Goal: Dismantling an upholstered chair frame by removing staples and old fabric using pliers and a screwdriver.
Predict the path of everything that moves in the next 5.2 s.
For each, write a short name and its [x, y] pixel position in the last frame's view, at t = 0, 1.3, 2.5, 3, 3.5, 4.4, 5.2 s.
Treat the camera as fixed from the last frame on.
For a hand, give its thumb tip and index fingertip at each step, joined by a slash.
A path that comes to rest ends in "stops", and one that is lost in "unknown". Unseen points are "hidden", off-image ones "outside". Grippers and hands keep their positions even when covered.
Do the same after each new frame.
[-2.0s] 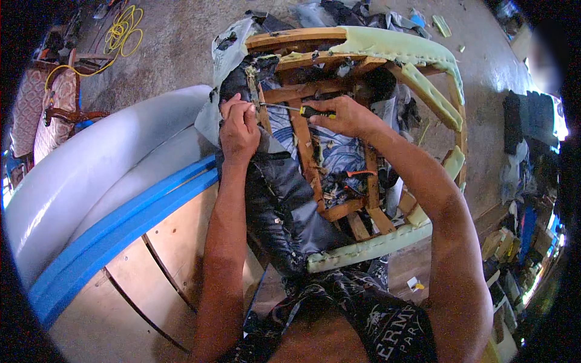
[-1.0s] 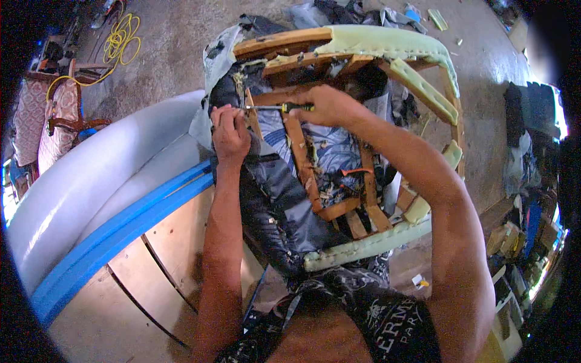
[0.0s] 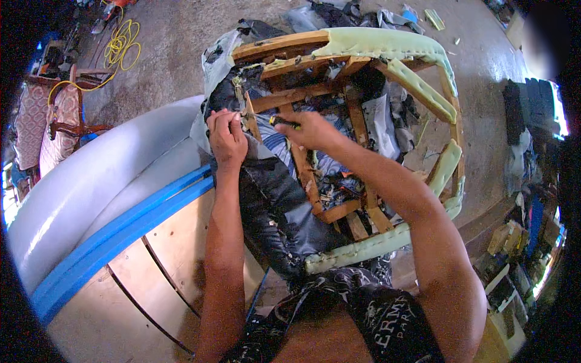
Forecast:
yellow and black screwdriver: [275, 121] [280, 117] [281, 113] [286, 111] [290, 109] [281, 121] [284, 110]
black upholstery cover with grey backing: [261, 181] [254, 167] [257, 163] [260, 164] [262, 163] [266, 155] [265, 154]
left hand: [240, 115]/[237, 114] [229, 98]/[227, 95] [237, 97]/[239, 101] [235, 99]/[237, 101] [235, 99]/[237, 100] [230, 93]/[237, 96] [227, 69]/[234, 74]
right hand: [278, 130]/[284, 115] [289, 127]/[288, 111] [291, 124]/[290, 109] [294, 120]/[292, 104] [292, 118]/[292, 103] [285, 132]/[283, 115] [289, 119]/[294, 102]

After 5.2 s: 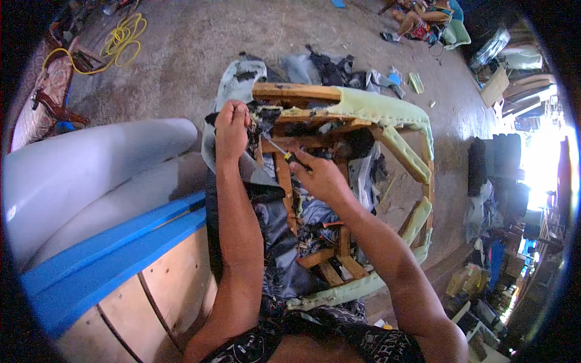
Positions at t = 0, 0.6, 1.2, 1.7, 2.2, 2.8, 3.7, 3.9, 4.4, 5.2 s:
yellow and black screwdriver: [289, 156] [293, 156] [296, 150] [293, 156] [290, 159] [290, 158] [287, 163] [271, 146] [306, 189] [293, 183]
black upholstery cover with grey backing: [264, 196] [256, 196] [257, 200] [254, 201] [264, 207] [259, 202] [263, 200] [265, 200] [254, 208] [251, 207]
left hand: [245, 102]/[249, 109] [248, 116]/[248, 114] [253, 129]/[255, 120] [243, 129]/[226, 116] [245, 143]/[239, 126] [246, 131]/[242, 136] [249, 127]/[239, 141] [246, 124]/[238, 138] [242, 139]/[227, 128] [239, 149]/[228, 109]
right hand: [294, 166]/[298, 150] [302, 166]/[303, 150] [304, 160]/[302, 143] [304, 169]/[301, 147] [290, 167]/[292, 150] [292, 168]/[294, 151] [289, 174]/[291, 159] [274, 158]/[277, 144] [305, 198]/[311, 191] [300, 195]/[298, 173]

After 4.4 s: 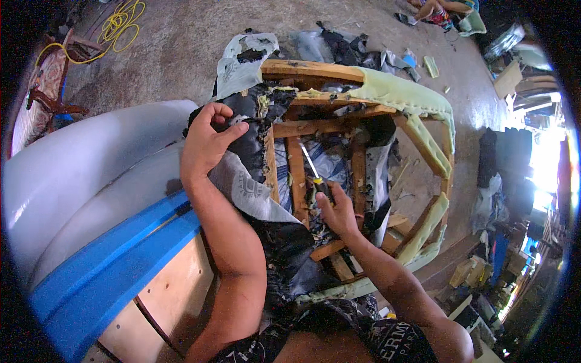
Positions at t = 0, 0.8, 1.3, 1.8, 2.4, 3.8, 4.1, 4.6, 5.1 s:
yellow and black screwdriver: [318, 181] [305, 177] [325, 178] [310, 163] [299, 159] [310, 159] [291, 153] [280, 137] [277, 127]
black upholstery cover with grey backing: [261, 207] [258, 207] [264, 213] [252, 219] [248, 219] [255, 209] [258, 207] [264, 203] [269, 199]
left hand: [245, 128]/[227, 116] [242, 139]/[227, 94] [266, 167]/[242, 156] [242, 152]/[227, 144] [237, 140]/[233, 133] [236, 118]/[232, 111] [238, 120]/[237, 112] [243, 109]/[237, 108] [247, 112]/[243, 108]
right hand: [318, 192]/[323, 183] [313, 192]/[311, 166] [321, 192]/[327, 178] [308, 178]/[316, 163] [303, 177]/[308, 160] [309, 173]/[316, 157] [301, 170]/[302, 149] [283, 154]/[286, 127] [281, 135]/[291, 122]

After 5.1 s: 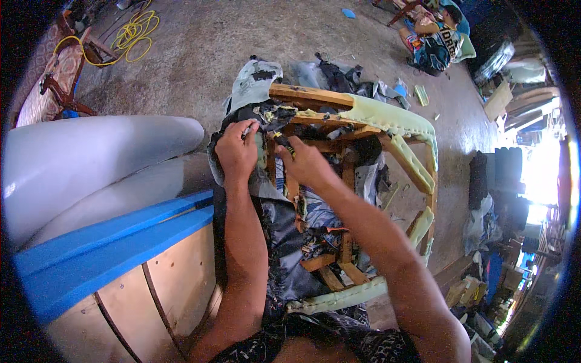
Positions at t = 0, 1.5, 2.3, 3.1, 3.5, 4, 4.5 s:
yellow and black screwdriver: [281, 140] [288, 153] [295, 134] [298, 134] [290, 99] [245, 29] [330, 120]
left hand: [257, 124]/[254, 121] [262, 119]/[261, 126] [259, 119]/[258, 128] [258, 116]/[253, 126] [257, 115]/[252, 127] [263, 110]/[255, 123] [267, 107]/[263, 120]
right hand: [284, 146]/[293, 137] [288, 166]/[297, 145] [295, 142]/[293, 119] [297, 144]/[291, 129] [306, 81]/[299, 96] outside/[231, 11] [367, 103]/[371, 103]

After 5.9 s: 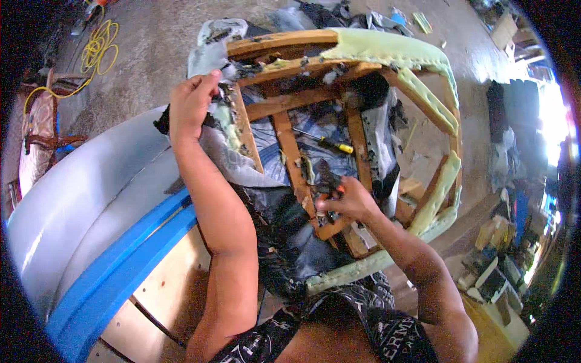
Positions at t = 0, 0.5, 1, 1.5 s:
orange-handled pliers: [332, 188] [275, 134] [277, 143] [284, 142]
right hand: [319, 203]/[328, 196] [272, 152]/[290, 155] [276, 160]/[294, 163] [280, 153]/[298, 160]

